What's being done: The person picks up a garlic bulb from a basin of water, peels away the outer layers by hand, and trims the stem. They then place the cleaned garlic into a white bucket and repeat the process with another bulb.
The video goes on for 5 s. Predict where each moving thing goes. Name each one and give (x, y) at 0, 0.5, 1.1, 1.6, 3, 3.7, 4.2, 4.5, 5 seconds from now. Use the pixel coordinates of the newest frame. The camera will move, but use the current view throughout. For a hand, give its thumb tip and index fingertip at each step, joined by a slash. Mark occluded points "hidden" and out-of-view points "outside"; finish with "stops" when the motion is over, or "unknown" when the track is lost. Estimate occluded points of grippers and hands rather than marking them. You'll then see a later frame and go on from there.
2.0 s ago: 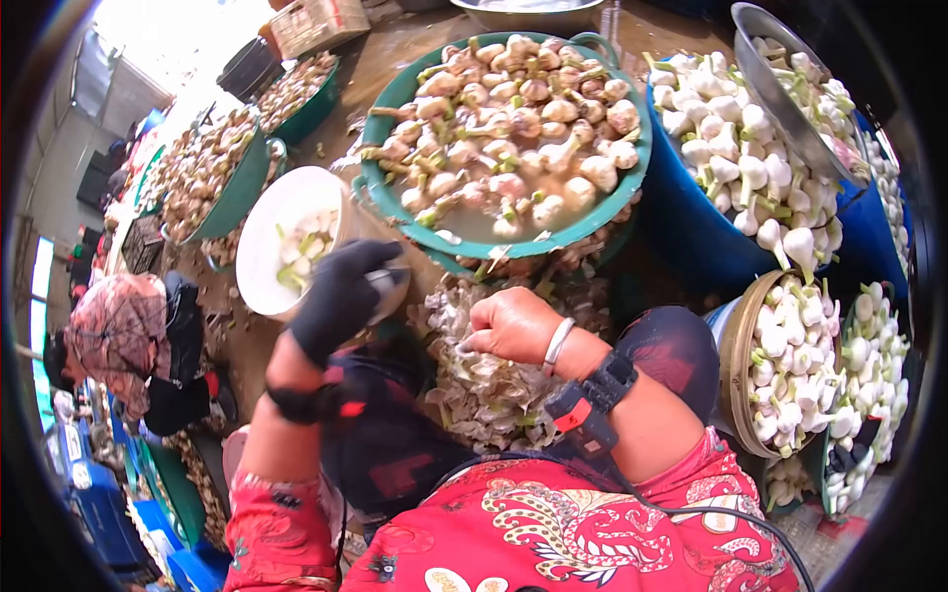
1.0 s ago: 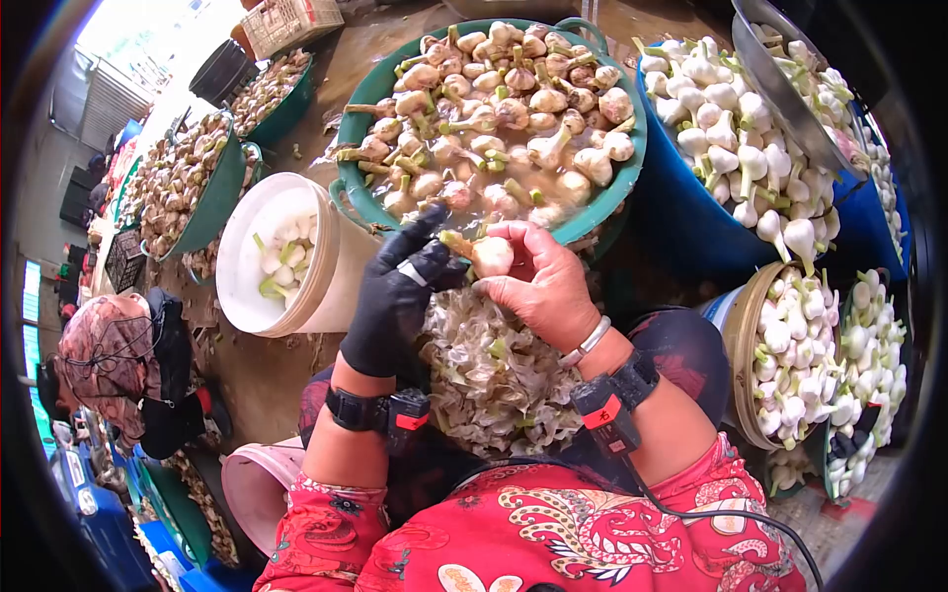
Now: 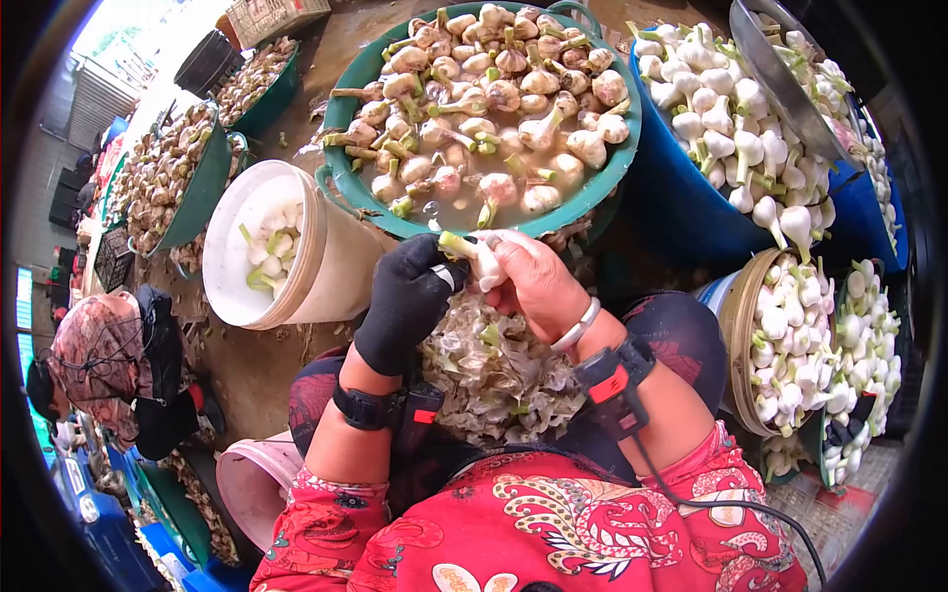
white garlic bulb with short stem: (490, 262) (495, 264) (494, 259) (475, 291) hidden hidden hidden hidden hidden
pinkish garlic bulb with green stem: (498, 189) (498, 189) (498, 189) (498, 189) (498, 189) (504, 213) (478, 241) (485, 237) (494, 288)
left hand: (463, 268)/(469, 251) (462, 277)/(474, 259) (455, 266)/(451, 218) (437, 261)/(450, 234) (198, 396)/(195, 382) (465, 223)/(478, 206) (434, 231)/(449, 224) (438, 238)/(455, 222) (453, 277)/(462, 260)
right hand: (499, 239)/(478, 243) (492, 269)/(491, 253) (488, 270)/(487, 246) (506, 291)/(461, 269) (479, 274)/(480, 273) (510, 248)/(517, 167) (471, 252)/(476, 213) (492, 236)/(485, 210) (496, 255)/(472, 286)

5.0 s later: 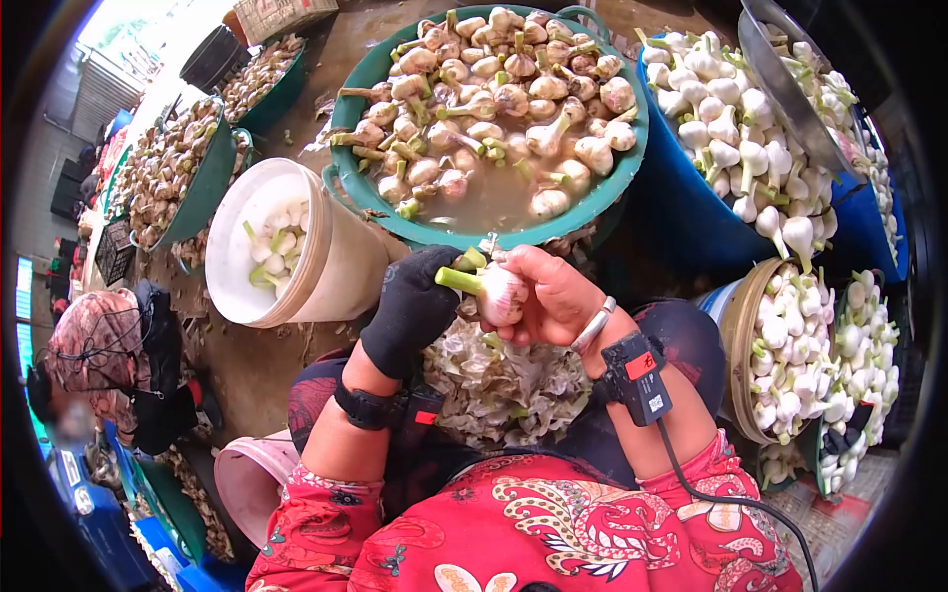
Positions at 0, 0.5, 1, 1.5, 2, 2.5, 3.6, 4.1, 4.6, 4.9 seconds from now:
pinkish garlic bulb with green stem: (501, 293) (494, 256) (464, 249) (468, 259) (463, 257) (423, 244) hidden hidden hidden hidden
small pink garlic bulb with green stem: (452, 184) (452, 184) (452, 184) (452, 184) (452, 184) (452, 184) (462, 197) (543, 219) (502, 253) (501, 253)
left hand: (460, 281)/(470, 264) (455, 261)/(466, 236) (425, 248)/(434, 235) (437, 245)/(442, 228) (443, 259)/(447, 236) (394, 224)/(402, 219) (438, 214)/(445, 205) (423, 275)/(414, 260) (464, 244)/(475, 238) (463, 251)/(476, 247)
right hand: (504, 260)/(479, 291) (488, 261)/(496, 218) (490, 263)/(485, 258) (484, 266)/(483, 246) (481, 272)/(480, 262) (491, 318)/(491, 315) (491, 264)/(496, 191) (529, 248)/(534, 195) (486, 279)/(490, 231) (491, 266)/(490, 232)

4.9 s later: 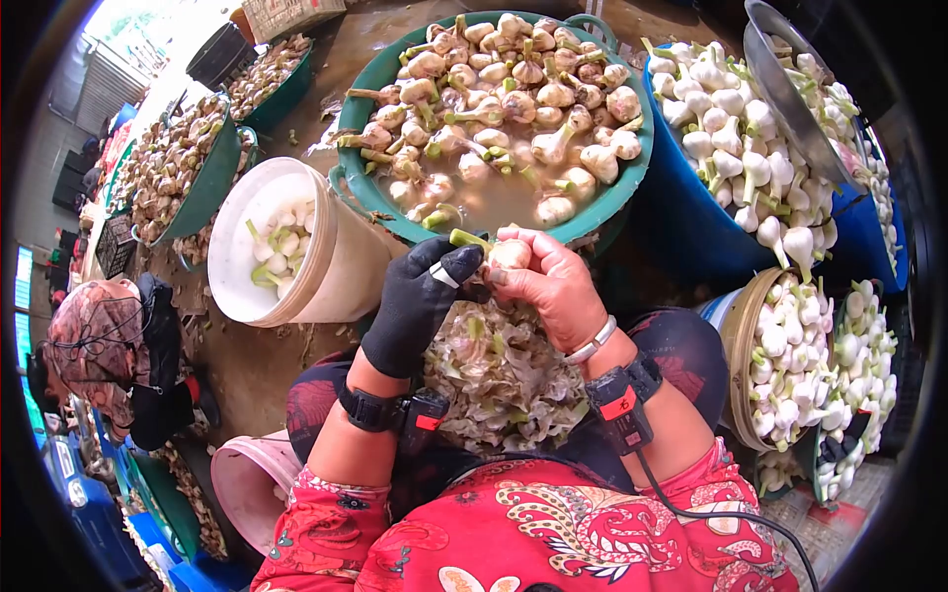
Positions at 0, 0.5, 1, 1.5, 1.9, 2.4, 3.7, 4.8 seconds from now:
small pink garlic bulb with green stem: (508, 258) (497, 291) (493, 278) (453, 259) (465, 267) (474, 276) (476, 265) (493, 257)
left hand: (471, 254)/(484, 251) (461, 270)/(470, 258) (455, 277)/(466, 259) (421, 240)/(433, 240) (438, 253)/(443, 239) (465, 272)/(462, 256) (441, 263)/(455, 243) (434, 264)/(434, 228)
right hand: (499, 270)/(498, 236) (507, 266)/(485, 291) (490, 280)/(474, 263) (468, 348)/(473, 337) (491, 279)/(497, 271) (497, 275)/(497, 272) (463, 295)/(471, 228) (503, 248)/(476, 252)

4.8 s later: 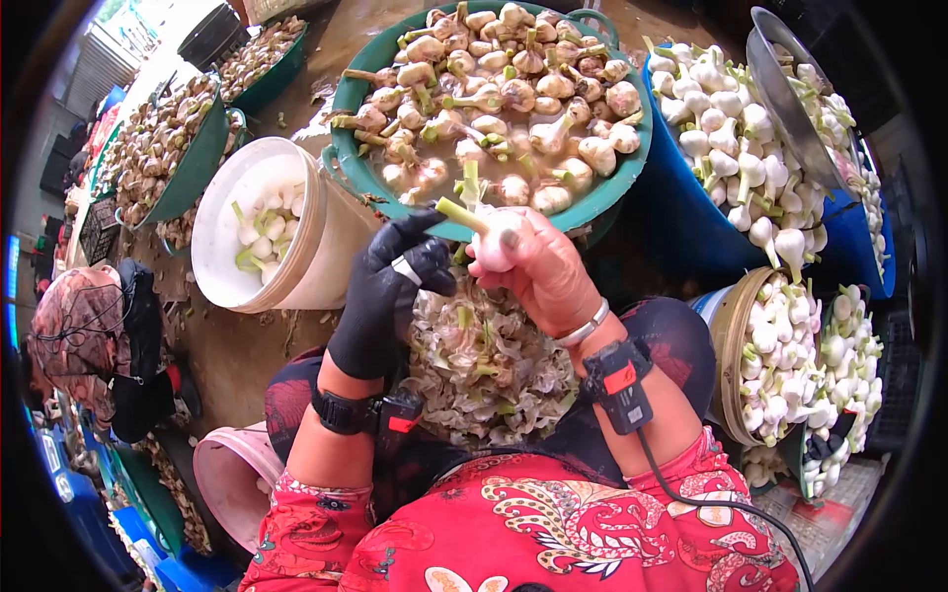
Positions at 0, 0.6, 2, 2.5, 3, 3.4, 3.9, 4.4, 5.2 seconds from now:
small pink garlic bulb with green stem: (498, 241) (450, 238) (310, 190) hidden hidden hidden hidden hidden hidden
garlic bulb with long green stem: (512, 189) (512, 189) (512, 189) (520, 190) (529, 236) (506, 244) (519, 239) (504, 256) (501, 292)
left hand: (435, 247)/(435, 209) (413, 241)/(426, 219) (294, 226)/(296, 197) (487, 201)/(493, 163) (482, 251)/(484, 235) (442, 219)/(458, 198) (457, 231)/(469, 226) (456, 243)/(474, 238) (453, 282)/(464, 249)
right hand: (512, 231)/(480, 235) (467, 354)/(459, 357) (498, 302)/(496, 299) (577, 197)/(577, 197) (525, 262)/(526, 189) (479, 279)/(498, 214) (516, 244)/(508, 219) (520, 232)/(495, 230) (505, 259)/(478, 287)

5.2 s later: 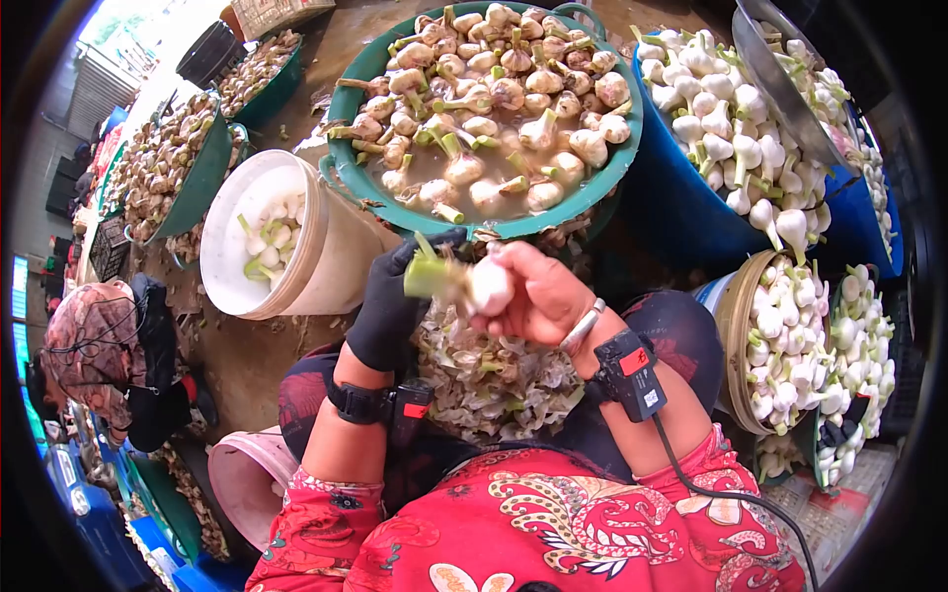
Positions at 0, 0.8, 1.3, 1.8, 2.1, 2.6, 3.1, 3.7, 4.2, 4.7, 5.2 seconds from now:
garlic bulb with long green stem: (489, 286) (481, 282) (428, 275) (402, 229) (281, 196) hidden hidden hidden hidden hidden hidden
large garlic bulb with green stem: (437, 194) (437, 194) (437, 194) (437, 194) (437, 194) (437, 194) (437, 194) (473, 203) (472, 247) (485, 248) (477, 320)
left hand: (445, 279)/(455, 246) (442, 279)/(446, 255) (407, 239)/(416, 241) (350, 223)/(372, 221) (278, 221)/(260, 199) (486, 313)/(502, 309) (411, 227)/(424, 210) (438, 194)/(448, 193) (431, 228)/(442, 225) (440, 231)/(455, 235) (456, 275)/(466, 247)
right hand: (493, 254)/(468, 282) (490, 245)/(466, 261) (474, 256)/(469, 254) (559, 224)/(543, 220) (519, 243)/(518, 228) (558, 192)/(553, 191) (543, 211)/(540, 208) (490, 242)/(500, 193) (471, 242)/(463, 219) (485, 233)/(478, 219) (475, 281)/(453, 316)

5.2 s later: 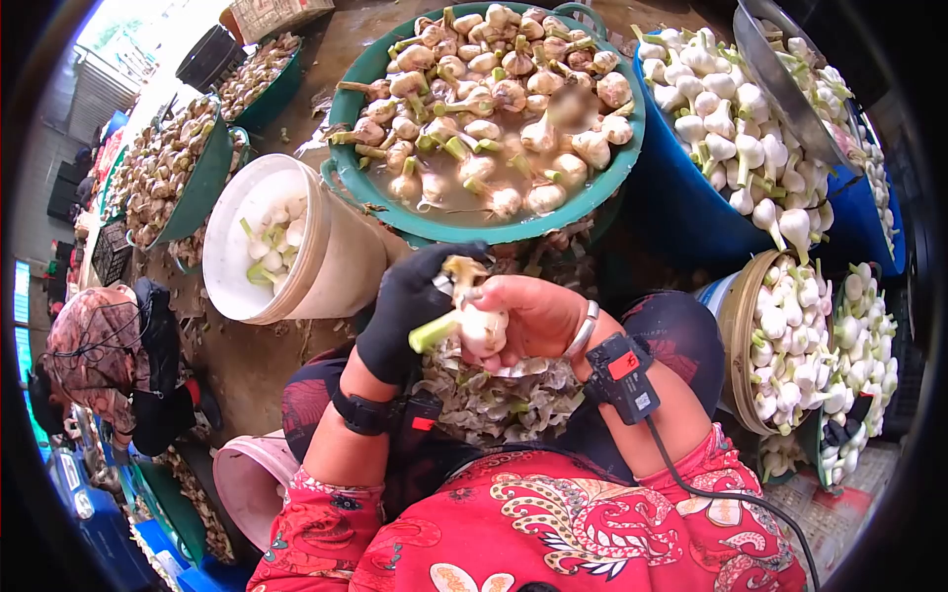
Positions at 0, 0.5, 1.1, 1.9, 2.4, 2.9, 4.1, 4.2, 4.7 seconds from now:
large garlic bulb with green stem: (481, 326) (499, 246) (508, 242) (436, 241) (473, 237) (475, 237) (478, 252) (467, 243) (465, 233)
left hand: (460, 280)/(470, 252) (424, 249)/(420, 218) (445, 278)/(449, 260) (396, 232)/(411, 215) (443, 257)/(441, 216) (460, 272)/(451, 229) (448, 275)/(445, 237) (435, 262)/(434, 226) (427, 238)/(429, 218)
right hand: (479, 287)/(457, 322) (479, 276)/(485, 216) (491, 262)/(504, 216) (492, 331)/(485, 323) (472, 261)/(475, 207) (479, 261)/(483, 207) (522, 251)/(511, 242) (515, 269)/(498, 249) (475, 262)/(484, 279)

